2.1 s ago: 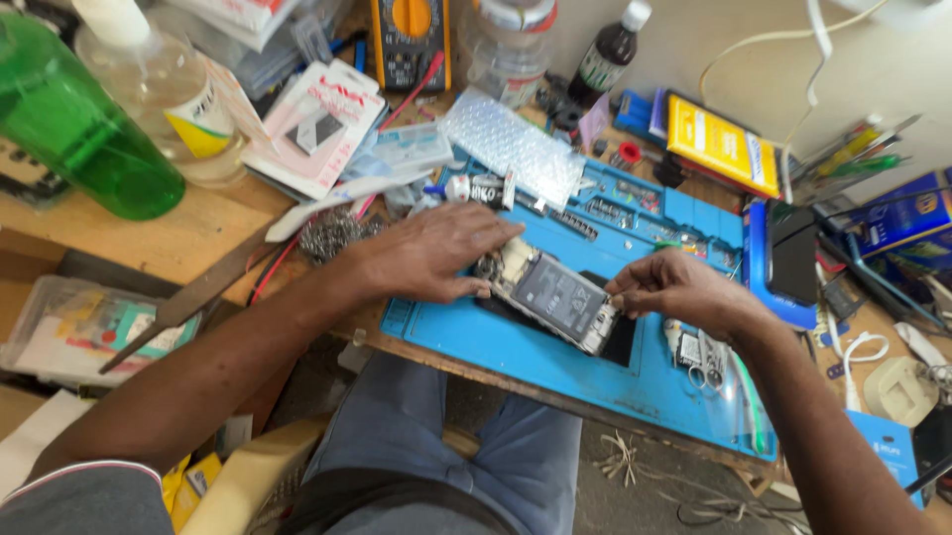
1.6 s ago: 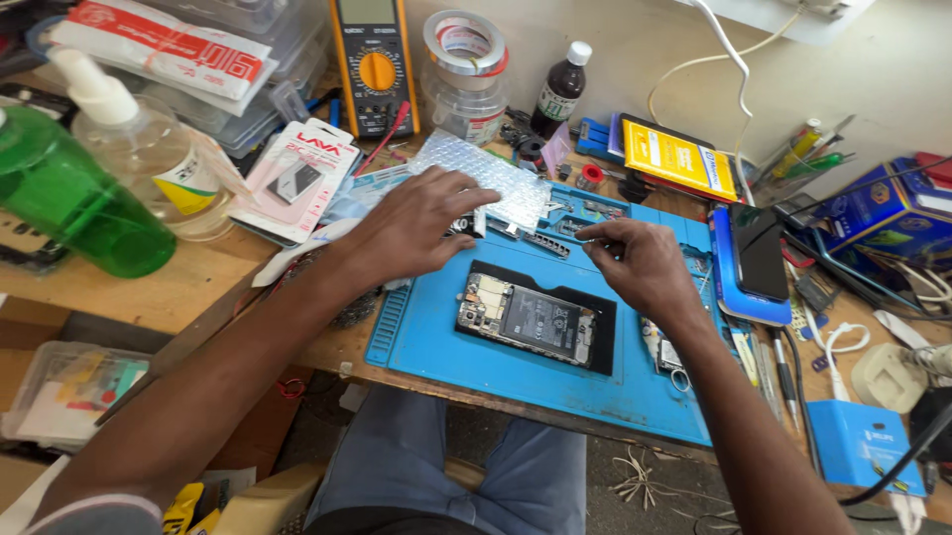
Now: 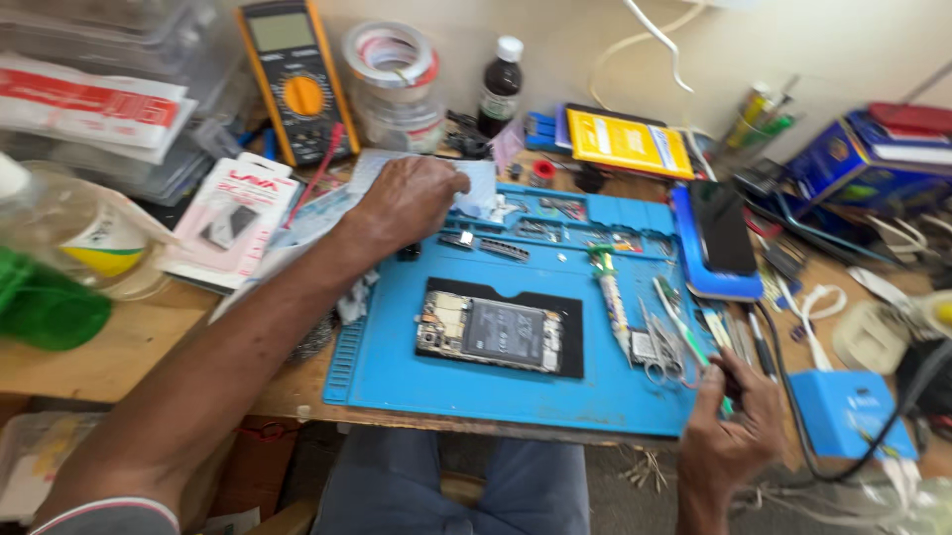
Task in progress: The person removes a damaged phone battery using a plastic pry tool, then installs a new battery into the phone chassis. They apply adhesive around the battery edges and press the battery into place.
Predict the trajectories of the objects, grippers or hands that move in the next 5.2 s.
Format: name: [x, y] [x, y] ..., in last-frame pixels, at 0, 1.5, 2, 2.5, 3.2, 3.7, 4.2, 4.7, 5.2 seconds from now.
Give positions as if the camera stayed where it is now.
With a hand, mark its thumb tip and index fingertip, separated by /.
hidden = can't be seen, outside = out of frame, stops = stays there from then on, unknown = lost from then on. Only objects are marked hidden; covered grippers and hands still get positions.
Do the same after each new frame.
bubble wrap pouch: [439, 181] [490, 216] [490, 216] [490, 216] [490, 216] [490, 216] [490, 216] [497, 179] [575, 102]
flat yellow package: [629, 144] [629, 144] [629, 144] [629, 144] [645, 118] [623, 142] stops
LAVA battery blister pack: [231, 220] [249, 209] [224, 207] [234, 223] stops
left hand: [444, 195]/[459, 188] [242, 241]/[251, 219] [334, 233]/[348, 183] [531, 221]/[549, 168] [614, 110]/[625, 102] [543, 167]/[560, 107] [412, 337]/[406, 289] [403, 333]/[393, 288] [306, 312]/[281, 261]

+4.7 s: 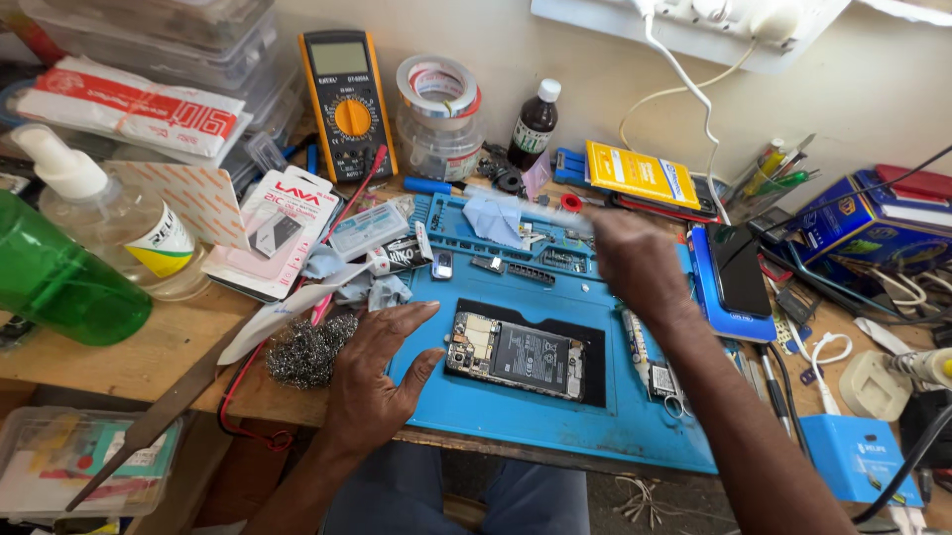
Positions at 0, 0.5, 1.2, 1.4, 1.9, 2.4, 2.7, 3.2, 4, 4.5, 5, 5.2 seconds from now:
bubble wrap pouch: [528, 210] [608, 144] [620, 182] stops
black flex cable with small board: hidden hidden hidden [550, 158] [622, 315] [578, 365] [572, 377] [579, 380] [520, 355] [456, 346] [511, 340] [504, 340]
left hand: [438, 352]/[432, 307] [355, 325]/[338, 275] [423, 371]/[417, 326] [426, 366]/[422, 325] [455, 349]/[460, 313] [465, 387]/[473, 304] [459, 381]/[482, 303] [451, 379]/[453, 311] [522, 373]/[532, 350] [449, 350]/[455, 329] [518, 353]/[528, 331] [511, 353]/[519, 333]
right hand: [598, 240]/[586, 217] [672, 185]/[669, 165] [508, 172]/[509, 171] [555, 168]/[551, 168] [625, 323]/[633, 313] [595, 384]/[600, 364] [619, 393]/[625, 364] [603, 409]/[611, 351] [601, 427]/[611, 387] [947, 479]/outside [865, 474]/[881, 470] [722, 487]/[738, 478]

